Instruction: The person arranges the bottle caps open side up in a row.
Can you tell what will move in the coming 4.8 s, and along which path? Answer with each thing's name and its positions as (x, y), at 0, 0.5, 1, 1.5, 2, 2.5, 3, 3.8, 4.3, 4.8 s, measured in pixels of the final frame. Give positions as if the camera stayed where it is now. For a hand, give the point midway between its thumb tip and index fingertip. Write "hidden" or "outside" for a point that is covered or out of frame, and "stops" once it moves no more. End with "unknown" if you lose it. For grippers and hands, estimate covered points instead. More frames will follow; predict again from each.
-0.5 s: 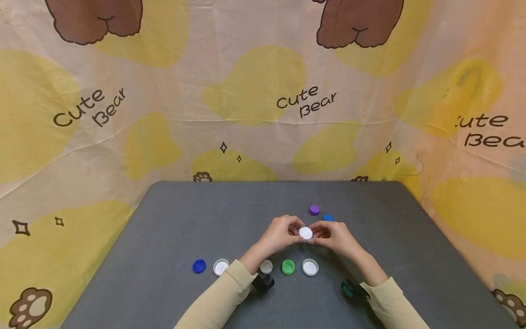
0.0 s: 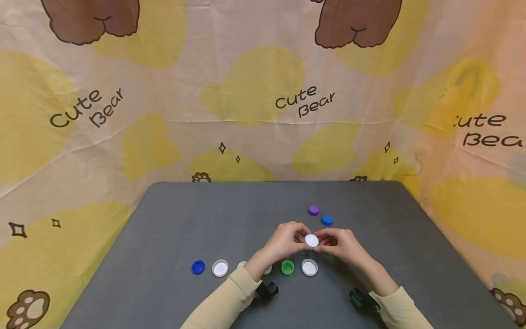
white bottle cap: (311, 240) (317, 249) (322, 252) (326, 252) (328, 253) (328, 255) (327, 253) (330, 261) (333, 264) (333, 267)
left hand: (308, 244) (313, 251) (319, 255) (322, 253) (324, 253) (325, 253) (325, 254) (326, 263) (327, 266) (327, 269)
right hand: (311, 244) (317, 253) (323, 256) (327, 253) (330, 254) (329, 254) (329, 256) (331, 266) stops

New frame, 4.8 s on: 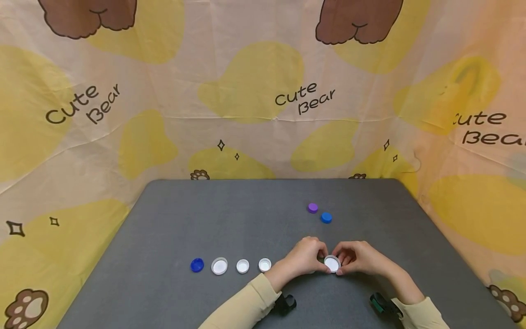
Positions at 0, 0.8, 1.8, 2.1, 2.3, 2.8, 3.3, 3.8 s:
left hand: (326, 266) (325, 268) (319, 235) (317, 226) (317, 220) (322, 216) stops
right hand: (333, 266) (333, 267) (332, 239) (329, 229) (328, 223) stops

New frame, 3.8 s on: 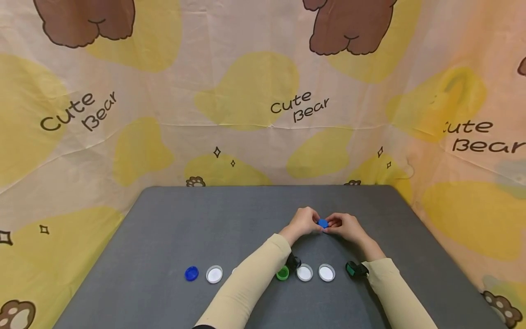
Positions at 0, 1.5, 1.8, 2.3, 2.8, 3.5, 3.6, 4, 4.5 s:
light blue bottle cap: (323, 223) (330, 237) (333, 242) (337, 251) (342, 255) (346, 256) stops
left hand: (319, 226) (327, 240) (330, 245) (334, 255) (339, 260) (342, 260) stops
right hand: (323, 226) (329, 242) (332, 247) (338, 255) (341, 259) (347, 257) stops

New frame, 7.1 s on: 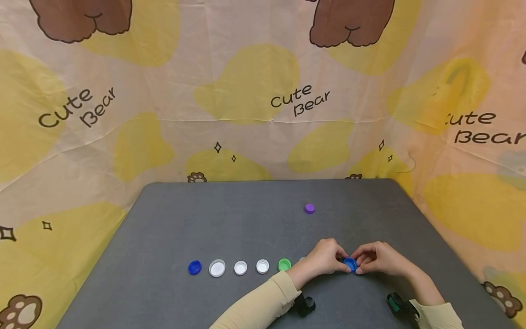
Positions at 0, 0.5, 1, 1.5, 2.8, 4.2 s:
left hand: (347, 266) (345, 260) (329, 232) (312, 213) (304, 213) (310, 212)
right hand: (353, 266) (354, 260) (343, 236) (325, 217) (308, 211) (312, 215)

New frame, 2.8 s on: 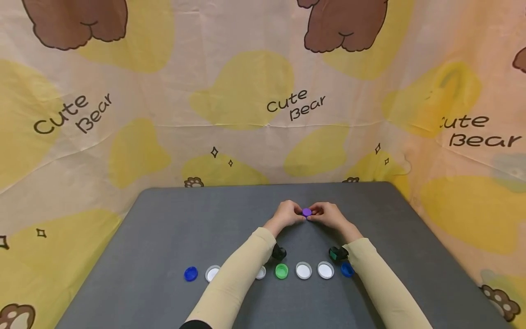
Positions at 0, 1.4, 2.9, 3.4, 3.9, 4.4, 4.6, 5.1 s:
purple bottle cap: (307, 212) (311, 215) (338, 239) (347, 247) (350, 252) (353, 254) stops
left hand: (301, 217) (307, 216) (335, 242) (343, 250) (349, 255) (351, 257) (351, 257) (353, 253)
right hand: (306, 215) (309, 218) (338, 243) (346, 251) (351, 255) stops

